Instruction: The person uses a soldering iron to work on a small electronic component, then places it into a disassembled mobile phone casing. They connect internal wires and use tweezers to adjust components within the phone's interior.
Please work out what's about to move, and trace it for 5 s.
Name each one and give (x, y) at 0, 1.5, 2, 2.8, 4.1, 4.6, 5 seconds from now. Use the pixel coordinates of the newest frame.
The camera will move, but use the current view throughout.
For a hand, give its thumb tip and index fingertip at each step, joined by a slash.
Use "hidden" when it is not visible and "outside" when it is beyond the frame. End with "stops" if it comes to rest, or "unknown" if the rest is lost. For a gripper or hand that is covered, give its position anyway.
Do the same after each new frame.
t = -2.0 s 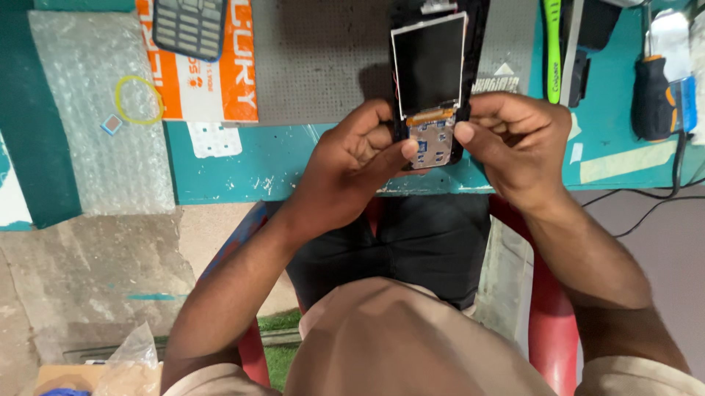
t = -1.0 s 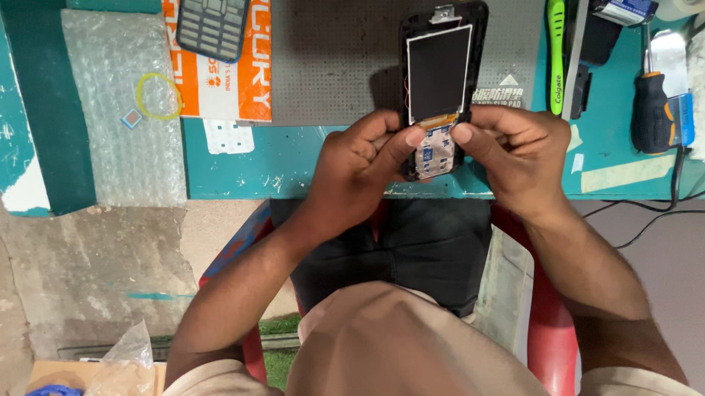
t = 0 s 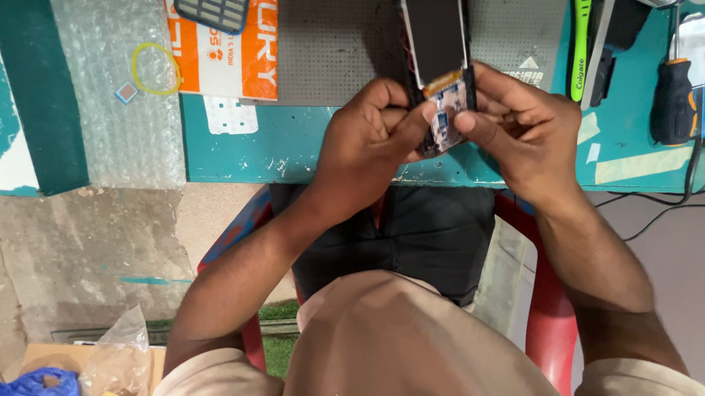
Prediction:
disassembled black mobile phone: (438, 62) (411, 46) (403, 74) (395, 130) stops
left hand: (428, 110)/(417, 112) (418, 98)/(419, 97) (437, 121)/(441, 118) (399, 134)/(411, 121) (393, 134)/(399, 130) (386, 139)/(400, 137) (391, 140)/(402, 137)
right hand: (460, 119)/(464, 66) (428, 157)/(470, 50) (449, 131)/(471, 111) (445, 134)/(462, 120) (436, 132)/(455, 123) (430, 137)/(452, 127) (430, 137)/(450, 129)

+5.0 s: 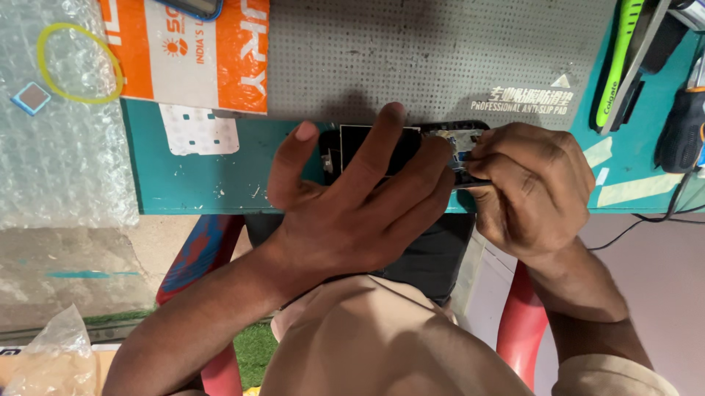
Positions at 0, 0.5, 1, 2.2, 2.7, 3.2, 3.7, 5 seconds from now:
disassembled black mobile phone: (405, 155) (404, 154) (421, 154) (423, 114) (422, 102) (424, 102) (462, 105) (494, 133)
left hand: (410, 175)/(423, 171) (411, 173)/(427, 168) (420, 183)/(437, 182) (422, 171)/(420, 136) (434, 166)/(416, 102) (438, 164)/(415, 118) (447, 187)/(432, 124) (446, 197)/(435, 134)
right hand: (453, 168)/(479, 162) (458, 158)/(480, 163) (473, 183)/(488, 200) (506, 165)/(529, 94) (480, 152)/(502, 111) (474, 157)/(501, 112) (469, 175)/(499, 140) (467, 186)/(479, 168)

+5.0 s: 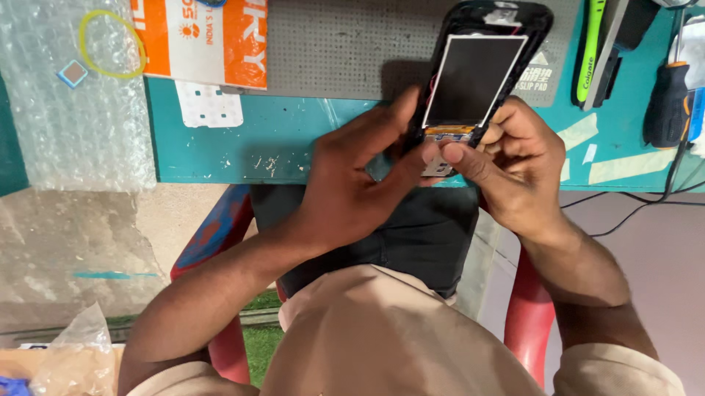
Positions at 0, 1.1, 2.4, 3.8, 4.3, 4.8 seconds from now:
disassembled black mobile phone: (471, 92) (424, 71) (391, 100) (373, 94) (383, 96) (376, 88)
long metal tweezers: (609, 46) (609, 46) (609, 46) hidden hidden (620, 223)
left hand: (432, 153)/(417, 93) (406, 126)/(402, 68) (427, 152)/(404, 98) (395, 150)/(389, 90) (400, 155)/(395, 90) (405, 144)/(390, 98)
right hand: (455, 149)/(464, 132) (462, 148)/(453, 109) (431, 159)/(451, 136) (628, 27)/(629, 21) (673, 165)/(665, 137) (626, 243)/(609, 193)

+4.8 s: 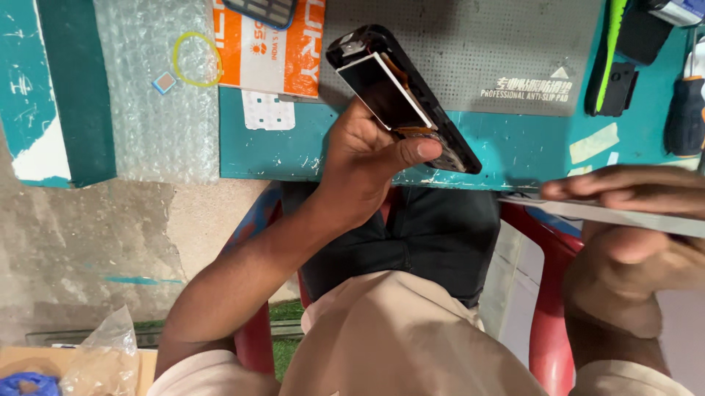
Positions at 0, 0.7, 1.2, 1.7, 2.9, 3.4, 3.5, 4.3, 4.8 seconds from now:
disassembled black mobile phone: (401, 101) (400, 121) (399, 120) (405, 115) (402, 94) (403, 90) (405, 89) (426, 91) (443, 100)
long metal tweezers: (628, 217) (579, 230) (574, 219) (586, 221) (591, 182) (616, 188) (630, 171) (682, 72) (687, 13)
left hand: (427, 150)/(413, 110) (440, 152)/(435, 140) (438, 148)/(422, 132) (445, 149)/(444, 140) (435, 138)/(427, 122) (435, 143)/(417, 95) (432, 142)/(415, 87) (452, 131)/(439, 73) (459, 142)/(442, 86)
right hand: (636, 239)/(617, 195) (511, 184)/(579, 209) (512, 171)/(573, 202) (508, 172)/(579, 203) (513, 141)/(563, 166) (580, 151)/(615, 162) (597, 150)/(623, 151) (614, 76)/(645, 53) (632, 83)/(651, 77)

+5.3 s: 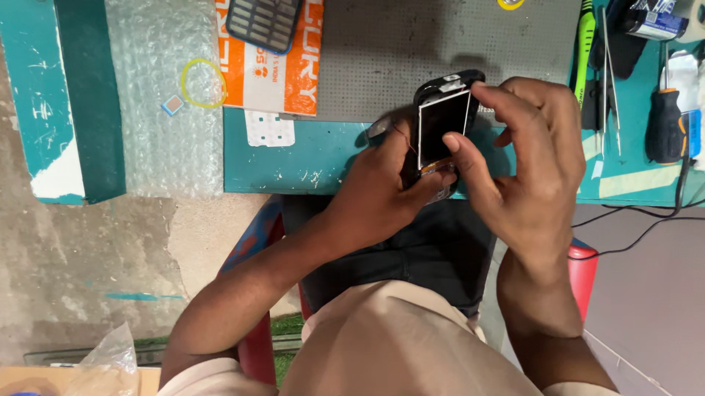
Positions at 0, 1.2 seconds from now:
disassembled black mobile phone: (443, 134) (421, 170)
left hand: (447, 178)/(428, 127) (430, 184)/(430, 167)
right hand: (445, 129)/(481, 87) (371, 156)/(387, 135)

